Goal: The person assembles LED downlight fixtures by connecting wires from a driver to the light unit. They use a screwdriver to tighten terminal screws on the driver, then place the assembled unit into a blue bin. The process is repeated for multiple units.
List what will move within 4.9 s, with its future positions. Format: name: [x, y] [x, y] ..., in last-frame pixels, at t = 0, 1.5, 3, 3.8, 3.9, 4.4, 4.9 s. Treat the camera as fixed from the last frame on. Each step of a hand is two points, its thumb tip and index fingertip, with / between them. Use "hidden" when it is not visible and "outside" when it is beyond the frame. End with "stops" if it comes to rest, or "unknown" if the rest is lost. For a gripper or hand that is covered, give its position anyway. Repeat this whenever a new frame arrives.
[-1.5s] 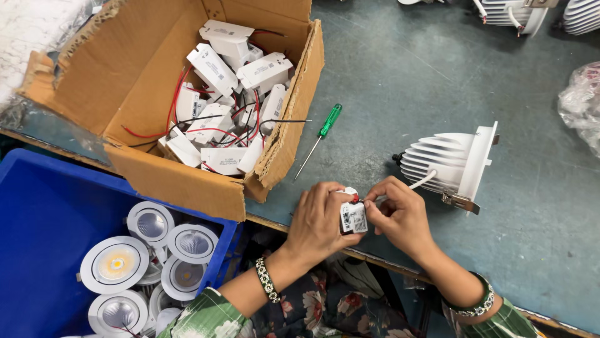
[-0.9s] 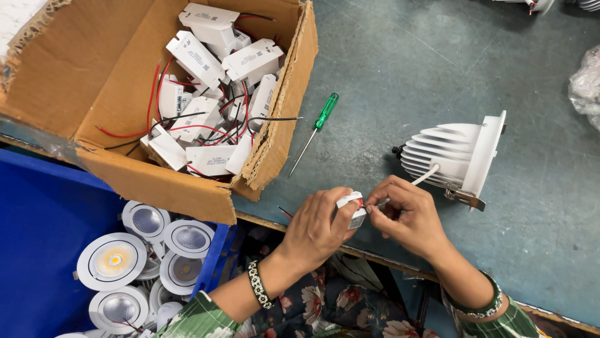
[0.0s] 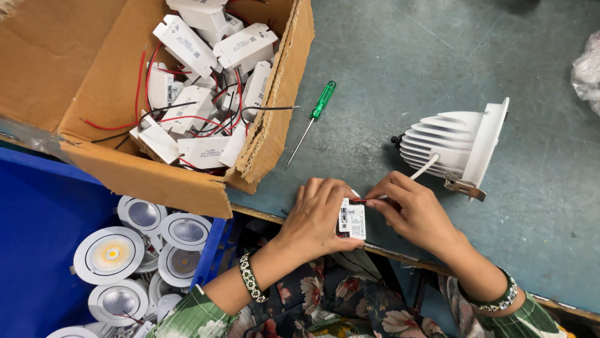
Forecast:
white LED driver: [352, 220] [360, 212] [359, 216] [359, 216] [360, 215] [361, 217] [365, 219]
green-handled screwdriver: [313, 118] [325, 180] [331, 199] [335, 208] [336, 210] [337, 211] [346, 218]
left hand: [357, 243]/[351, 194] [341, 188]/[341, 177] [357, 206]/[337, 191] [363, 215]/[345, 194] [364, 216]/[346, 194] [365, 217]/[349, 196] [368, 223]/[354, 197]

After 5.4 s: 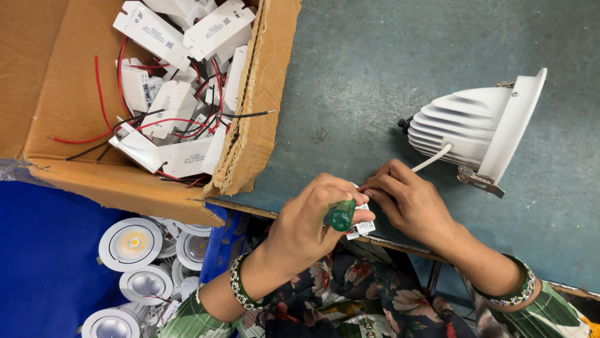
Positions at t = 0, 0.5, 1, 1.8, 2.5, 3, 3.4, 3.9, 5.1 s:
white finned LED downlight: [478, 129] [478, 129] [465, 129] [475, 131] [475, 132] [475, 128] [472, 125] [468, 122] [467, 91]
white LED driver: [361, 218] [364, 224] [362, 222] [363, 223] [365, 225] [364, 219] [364, 217] [360, 214] [332, 186]
green-handled screwdriver: [342, 214] [352, 212] [345, 209] [350, 213] [351, 214] [351, 206] [347, 204] [341, 198] hidden
left hand: [367, 216]/[346, 194] [362, 208]/[353, 196] [361, 209]/[348, 193] [359, 212]/[348, 195] [359, 213]/[350, 197] [358, 207]/[350, 192] [355, 204]/[349, 190] [362, 201]/[349, 186] [501, 151]/[430, 91]
right hand: [369, 193]/[366, 187] [369, 190]/[367, 183] [380, 194]/[375, 180] [378, 204]/[374, 185] [367, 191]/[369, 180] [372, 187]/[368, 172] [375, 195]/[368, 175] [369, 185]/[358, 168] [519, 56]/[520, 39]

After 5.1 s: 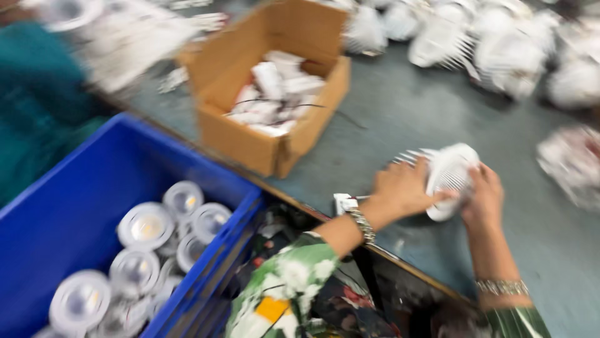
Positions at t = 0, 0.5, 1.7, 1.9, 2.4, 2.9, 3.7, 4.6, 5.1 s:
white finned LED downlight: [442, 180] [412, 213] [112, 248] [141, 241] [149, 242] [160, 240] stops
white LED driver: [344, 203] [353, 239] hidden hidden hidden hidden hidden hidden hidden
white finned LED downlight: hidden hidden hidden hidden hidden hidden [516, 60] [516, 60] [506, 43]
left hand: [454, 197]/[419, 161] [378, 221]/[379, 184] [109, 252]/[100, 248] [138, 252]/[139, 254] [146, 252]/[143, 257] [138, 233]/[126, 234] [258, 321]/[269, 302] [257, 213]/[236, 194] unknown
right hand: [474, 169]/[476, 162] [424, 200]/[428, 187] [198, 213]/[203, 212] [193, 215]/[197, 214] [187, 212]/[191, 213] [193, 210]/[198, 210] [368, 293]/[370, 283] [495, 139]/[505, 136] [501, 70]/[523, 57]

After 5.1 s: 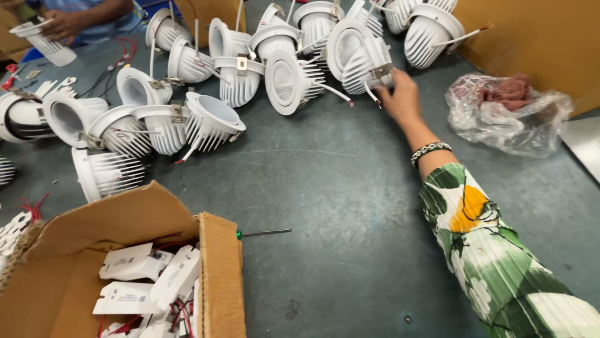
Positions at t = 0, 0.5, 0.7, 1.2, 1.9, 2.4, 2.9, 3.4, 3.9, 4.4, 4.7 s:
white finned LED downlight: [367, 68] [388, 145] [400, 212] [416, 222] [451, 267] [446, 261] [448, 290] [468, 288] stops
right hand: [376, 86]/[387, 67] [400, 133]/[404, 119] [416, 193]/[402, 184] [442, 198]/[432, 170] [460, 238]/[457, 210] [465, 238]/[457, 210] [477, 283]/[474, 250] outside outside outside outside

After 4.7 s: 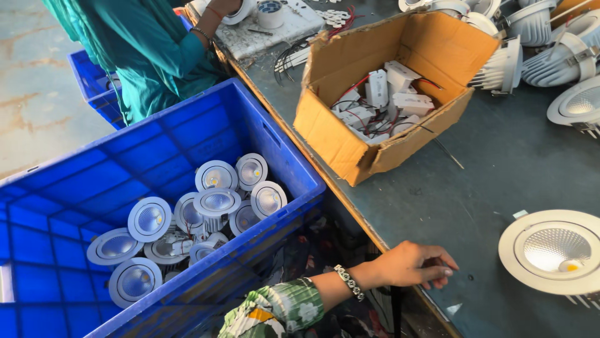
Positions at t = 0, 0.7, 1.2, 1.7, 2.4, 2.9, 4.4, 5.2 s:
white finned LED downlight: [554, 253] [538, 265] [544, 275] [538, 270] [535, 268] [554, 273] [556, 279] [551, 275]
left hand: [445, 273]/[453, 270] [439, 264]/[442, 258] [458, 256]/[460, 242] [457, 255]/[461, 248] [450, 261]/[455, 243] [446, 255]/[445, 251] [446, 263]/[442, 256] [443, 265]/[447, 252]
right hand: [460, 307]/[468, 293] [472, 281]/[475, 271] [464, 260]/[466, 254] [458, 262]/[463, 258] [457, 269]/[458, 268] [448, 264]/[455, 262] [452, 270]/[458, 269] [451, 267]/[453, 268]

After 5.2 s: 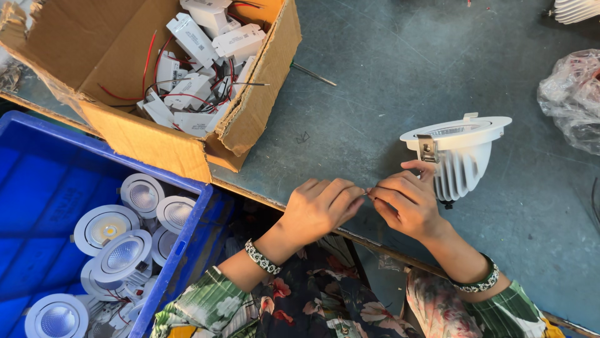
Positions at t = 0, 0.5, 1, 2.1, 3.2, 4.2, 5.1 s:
white finned LED downlight: [457, 154] [460, 155] [467, 154] [425, 147] [426, 145] [461, 153] [458, 155]
left hand: [361, 201]/[357, 190] [365, 194]/[359, 191] [358, 196]/[354, 190] [373, 187]/[373, 199] [364, 203]/[360, 196] [359, 204]/[353, 190] [360, 200]/[353, 195]
right hand: [371, 193]/[372, 194] [373, 194]/[376, 193] [378, 190]/[380, 190] [388, 188]/[390, 185] [388, 186]/[390, 183] [372, 190]/[378, 185] [369, 194]/[370, 189]

